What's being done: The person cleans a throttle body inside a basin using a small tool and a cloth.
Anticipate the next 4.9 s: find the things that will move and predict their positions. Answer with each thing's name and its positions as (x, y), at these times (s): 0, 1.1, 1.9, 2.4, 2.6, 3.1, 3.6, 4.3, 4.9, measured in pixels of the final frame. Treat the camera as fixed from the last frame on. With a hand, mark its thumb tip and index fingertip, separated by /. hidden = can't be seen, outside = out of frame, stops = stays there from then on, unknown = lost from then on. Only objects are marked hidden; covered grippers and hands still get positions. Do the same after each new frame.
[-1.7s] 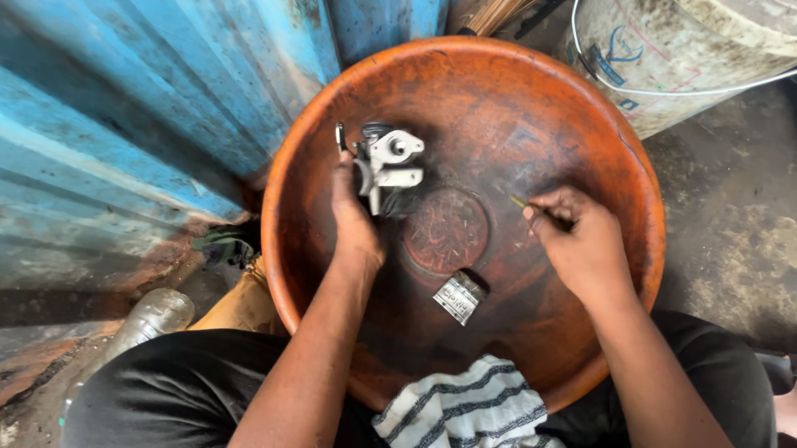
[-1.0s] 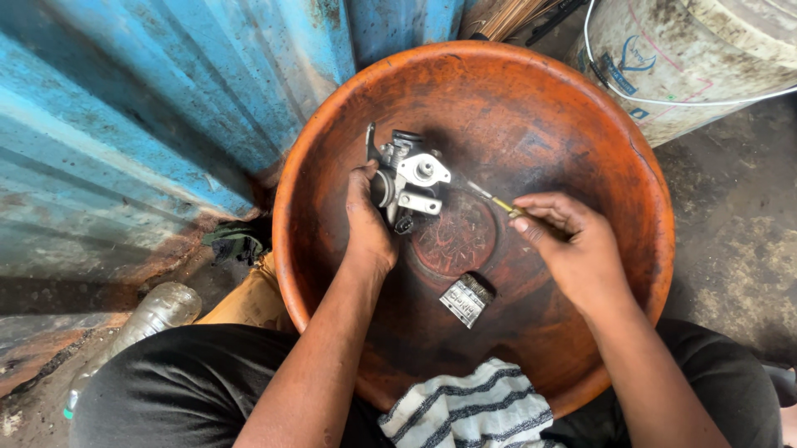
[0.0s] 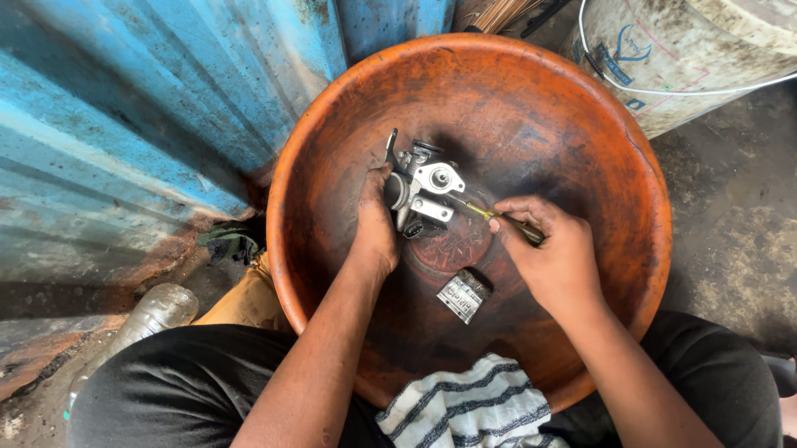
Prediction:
metal throttle body: (421, 189) (422, 190) (416, 185) (435, 195) (438, 197) (414, 187) (419, 190) (428, 191) (422, 188)
small yellow screwdriver: (492, 218) (485, 218) (509, 214) (488, 224) (481, 227) (477, 214) (498, 220) (492, 217) (504, 220)
left hand: (382, 166)/(406, 170) (381, 160)/(424, 167) (371, 154)/(414, 156) (399, 162)/(429, 168) (403, 165)/(429, 164) (369, 152)/(415, 156) (375, 153)/(411, 158) (386, 157)/(440, 164) (378, 155)/(415, 161)
right hand: (496, 225)/(498, 211) (491, 220)/(497, 223) (517, 222)/(519, 218) (491, 224)/(502, 228) (484, 230)/(497, 234) (483, 215)/(491, 220) (505, 222)/(514, 226) (500, 210)/(508, 224) (516, 217)/(526, 226)

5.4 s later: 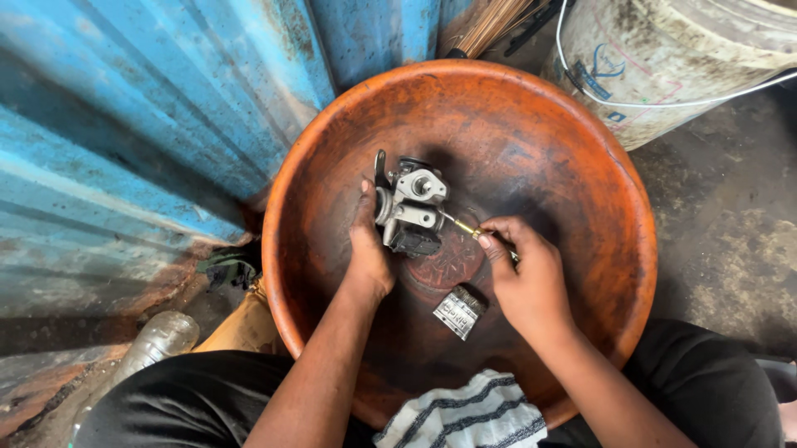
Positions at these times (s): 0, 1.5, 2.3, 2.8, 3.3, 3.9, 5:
metal throttle body: (410, 205) (404, 207) (419, 212) (414, 203) (405, 195) (424, 199) (440, 204)
small yellow screwdriver: (478, 234) (464, 254) (462, 256) (479, 251) (456, 262) (447, 257) (470, 247)
left hand: (362, 183)/(404, 181) (358, 183)/(397, 183) (376, 184)/(405, 180) (369, 183)/(393, 175) (366, 188)/(399, 179) (386, 189)/(419, 186) (413, 195)/(412, 192)
right hand: (485, 236)/(488, 229) (471, 257)/(479, 262) (459, 271)/(463, 254) (482, 252)/(492, 247) (448, 265)/(455, 257) (437, 264)/(451, 252) (468, 246)/(481, 247)

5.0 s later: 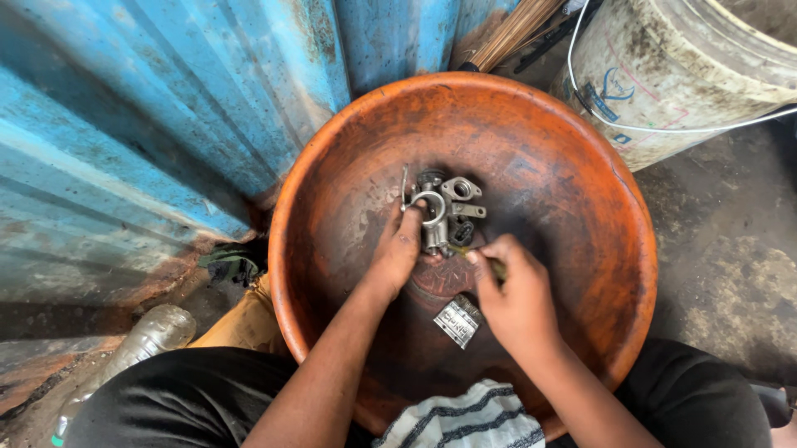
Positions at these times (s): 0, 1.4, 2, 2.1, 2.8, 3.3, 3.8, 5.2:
metal throttle body: (442, 210) (424, 204) (437, 207) (433, 209) (431, 204) (420, 212) (427, 216) (427, 216)
small yellow screwdriver: (473, 254) (499, 235) (499, 228) (503, 225) (527, 206) (525, 205) (548, 196) (570, 219)
white cloth with dark stripes: (463, 421) (463, 421) (463, 421) (463, 421) (463, 421) (463, 421) (489, 418) (487, 415)
left hand: (417, 200)/(415, 197) (422, 191)/(401, 204) (430, 196)/(394, 204) (427, 198)/(396, 200) (403, 183)/(406, 198) (391, 191)/(360, 203) (522, 425)/(538, 403) (524, 439)/(533, 413)
right hand: (471, 253)/(484, 255) (510, 224)/(525, 237) (506, 218)/(518, 231) (507, 206)/(517, 223) (550, 202)/(551, 210) (563, 202)/(553, 212) (587, 196)/(576, 203) (605, 209)/(607, 212)

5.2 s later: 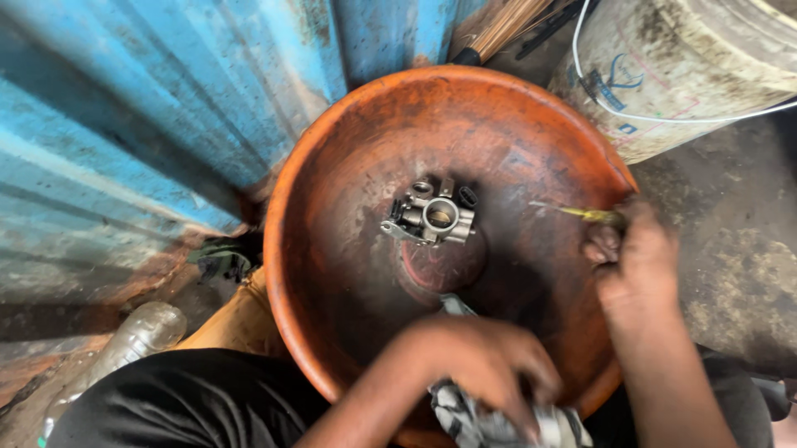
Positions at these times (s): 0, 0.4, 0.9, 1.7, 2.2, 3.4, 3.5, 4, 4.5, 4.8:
metal throttle body: (433, 214) (433, 214) (443, 211) (445, 210) (439, 207) (439, 210) (440, 211) (435, 204) (441, 202) (446, 201)
small yellow screwdriver: (585, 214) (589, 191) (548, 210) (521, 225) (503, 234) (499, 243) (495, 252) (505, 240) (491, 235) (493, 237)
white cloth with dark stripes: (498, 421) hidden hidden hidden hidden hidden hidden outside stops
left hand: (535, 443)/(543, 415) (571, 408)/(594, 399) (442, 204)/(427, 190) (445, 199)/(424, 176) (439, 194)/(422, 178) (443, 201)/(413, 170) (442, 201)/(414, 167) (432, 191)/(393, 164) (442, 193)/(404, 173) (446, 194)/(406, 177)
right hand: (624, 204)/(626, 208) (632, 188)/(628, 186) (575, 194)/(574, 210) (521, 216)/(526, 226) (514, 229)/(516, 234) (506, 238)/(512, 251) (494, 235)/(496, 269) (511, 231)/(519, 259) (497, 240)/(514, 251) (498, 242)/(516, 249)

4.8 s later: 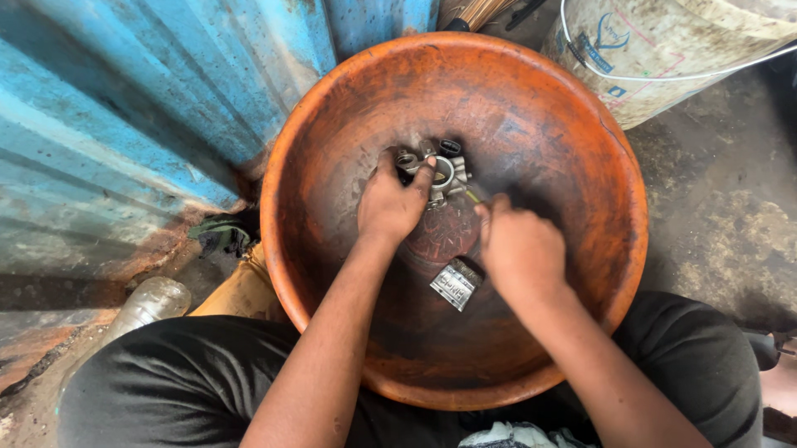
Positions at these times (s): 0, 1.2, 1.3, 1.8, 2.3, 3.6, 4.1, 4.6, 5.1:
left hand: (431, 163)/(393, 150) (431, 165)/(383, 144) (431, 163)/(384, 142) (431, 164)/(383, 145) (431, 164)/(385, 145) (431, 161)/(384, 143) (432, 162)/(386, 143) (432, 165)/(389, 138) (432, 167)/(376, 125)
right hand: (482, 207)/(500, 214) (494, 195)/(495, 222) (489, 203)/(493, 228) (482, 205)/(495, 220) (483, 202)/(496, 221) (476, 207)/(494, 217) (481, 203)/(501, 220) (494, 198)/(511, 202) (492, 197)/(508, 205)

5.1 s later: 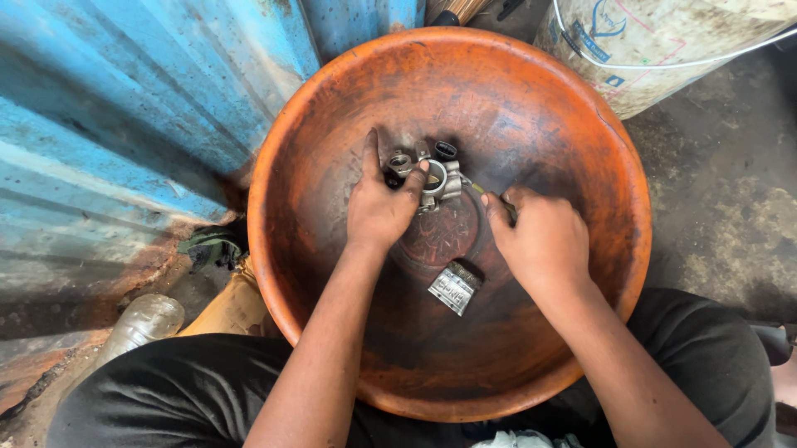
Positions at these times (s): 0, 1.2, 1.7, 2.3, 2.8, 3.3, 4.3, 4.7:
left hand: (425, 169)/(365, 126) (428, 170)/(359, 123) (427, 167)/(359, 122) (429, 169)/(362, 125) (429, 170)/(364, 125) (414, 156)/(369, 128) (403, 164)/(387, 148) (404, 167)/(378, 145)

